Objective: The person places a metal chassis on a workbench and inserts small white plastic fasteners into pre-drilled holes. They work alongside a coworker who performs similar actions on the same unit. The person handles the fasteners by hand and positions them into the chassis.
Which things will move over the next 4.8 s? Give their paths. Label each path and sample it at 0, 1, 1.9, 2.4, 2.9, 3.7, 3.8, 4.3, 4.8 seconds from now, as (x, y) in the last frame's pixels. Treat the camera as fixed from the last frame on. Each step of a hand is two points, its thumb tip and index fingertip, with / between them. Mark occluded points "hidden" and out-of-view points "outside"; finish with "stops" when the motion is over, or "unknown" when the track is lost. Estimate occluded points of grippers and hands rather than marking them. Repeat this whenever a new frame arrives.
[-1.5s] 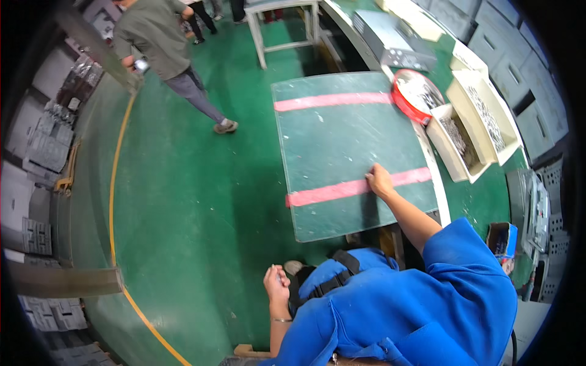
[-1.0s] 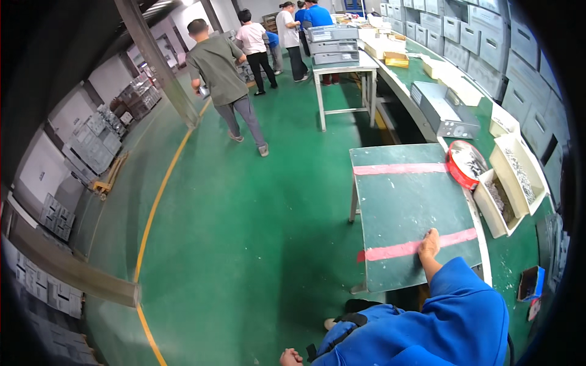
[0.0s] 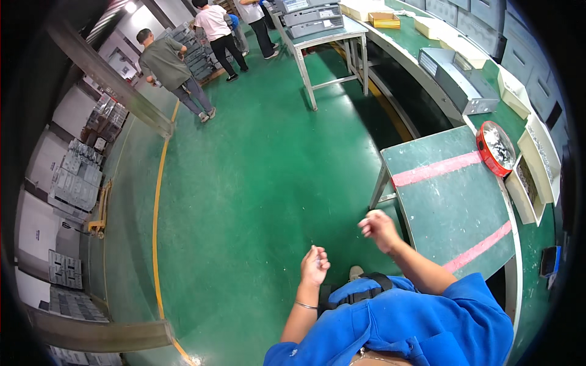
gray metal chassis: (458, 81) (458, 81) (458, 81) (458, 81) (458, 81) (441, 121) (443, 122) (433, 101) (366, 88)
left hand: (312, 247)/(320, 250) (303, 155)/(308, 159) outside outside outside/(371, 2) (418, 87)/(412, 89) (416, 87)/(414, 89) (397, 80)/(394, 84) (330, 90)/(328, 96)
right hand: (370, 217)/(369, 216) (305, 140)/(301, 135) outside outside (454, 27)/(456, 24) (481, 133)/(484, 133) (484, 136)/(486, 135) (480, 102)/(481, 100) (399, 61)/(401, 61)

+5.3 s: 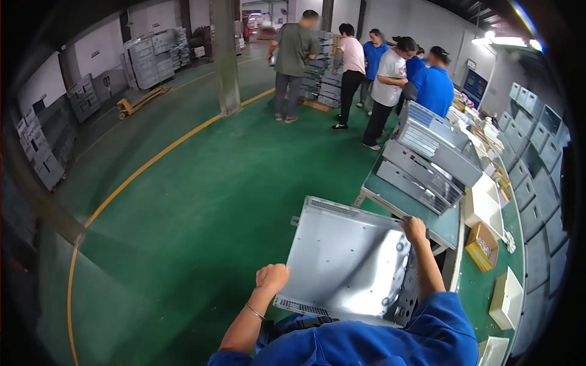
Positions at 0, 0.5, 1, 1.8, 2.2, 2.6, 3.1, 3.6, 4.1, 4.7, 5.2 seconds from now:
gray metal chassis: (353, 264) (300, 247) (274, 273) (137, 321) outside outside hidden outside outside outside outside
left hand: (289, 269)/(281, 275) (257, 290)/(256, 299) (258, 336)/(264, 340) outside outside outside unknown
right hand: (401, 225)/(403, 222) (321, 186)/(321, 183) (266, 192)/(265, 189) (104, 263)/(104, 261) (74, 321)/(73, 320) unknown

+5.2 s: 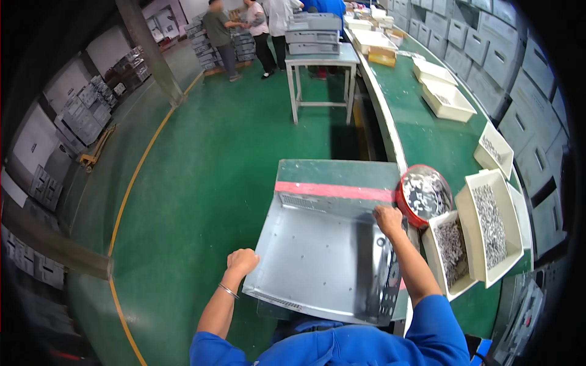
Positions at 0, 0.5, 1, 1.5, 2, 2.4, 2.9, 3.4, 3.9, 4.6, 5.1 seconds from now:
gray metal chassis: (325, 258) (335, 260) stops
left hand: (256, 259)/(250, 262) (257, 258)/(245, 260) (256, 258)/(243, 260) (240, 249)/(231, 261) (298, 260)/(293, 274) (315, 271)/(307, 285) (325, 275)/(318, 290) stops
right hand: (374, 215)/(378, 215) (380, 215)/(380, 204) (489, 222)/(488, 215) (481, 227)/(479, 224) (479, 224)/(478, 222) (487, 218)/(485, 219) (493, 214)/(492, 211) (495, 219)/(492, 212) (493, 224)/(487, 214) (497, 223)/(493, 218) (489, 249)/(490, 244)

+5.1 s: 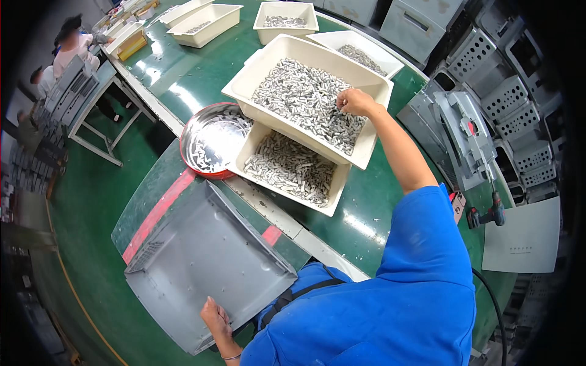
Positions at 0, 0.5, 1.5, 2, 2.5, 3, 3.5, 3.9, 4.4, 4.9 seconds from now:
small metal sleeve: hidden hidden (322, 105) (254, 196) (279, 279) (282, 286) (267, 282) (253, 279) (260, 277) hidden
right hand: (344, 112)/(342, 107) (345, 116)/(340, 112) (322, 106)/(321, 105) (257, 199)/(258, 198) (282, 273)/(281, 276) (283, 281)/(283, 283) (287, 280)/(286, 282) (248, 277)/(251, 280) (259, 276)/(260, 277) (290, 269)/(292, 272)

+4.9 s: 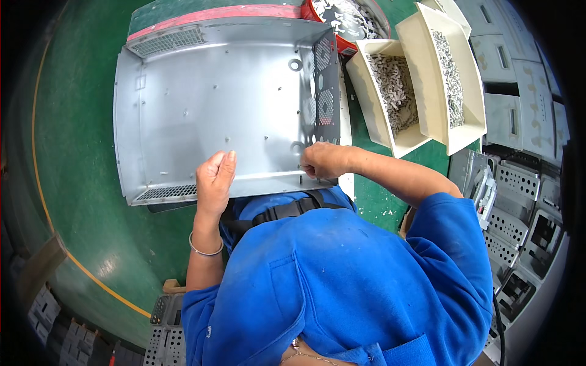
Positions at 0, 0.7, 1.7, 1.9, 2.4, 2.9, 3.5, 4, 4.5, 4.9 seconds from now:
handful of white plastic fasteners: hidden hidden hidden hidden hidden (295, 147) (310, 171) (355, 203) (343, 201) (345, 196)
left hand: (232, 153)/(225, 176) (226, 150)/(227, 170) (298, 154)/(299, 146) (286, 144)/(290, 145) (299, 141)/(302, 139) (283, 124)/(293, 119) (302, 147)/(306, 144) (309, 150)/(312, 147) (307, 145)/(308, 145) (308, 142)/(310, 142)
right hand: (318, 172)/(316, 176) (321, 173)/(317, 176) (298, 162)/(298, 161) (313, 143)/(313, 142) (281, 132)/(273, 135) (307, 135)/(290, 117) (322, 158)/(305, 141) (363, 193)/(356, 181) (350, 194)/(343, 183) (351, 191)/(345, 177)

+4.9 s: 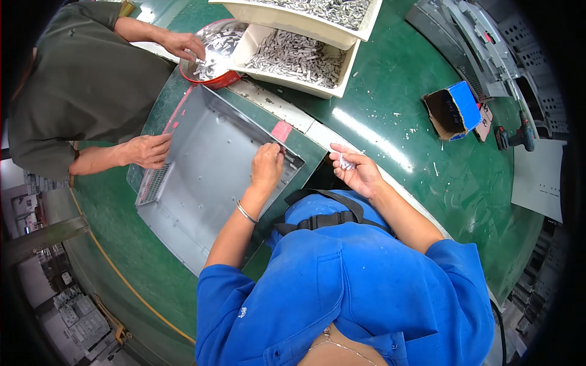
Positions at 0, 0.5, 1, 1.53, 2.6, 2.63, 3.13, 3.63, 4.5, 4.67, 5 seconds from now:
handful of white plastic fasteners: (346, 162) (339, 155) (328, 146) (315, 150) (334, 147) stops
left hand: (280, 154)/(280, 153) (282, 153)/(279, 153) (283, 155)/(279, 153) (290, 145)/(288, 143) (287, 159)/(285, 156) stops
right hand: (345, 154)/(333, 147) (337, 139)/(333, 145) (325, 129)/(315, 136) (307, 131)/(301, 140) (329, 131)/(325, 137) (329, 131)/(325, 137) stops

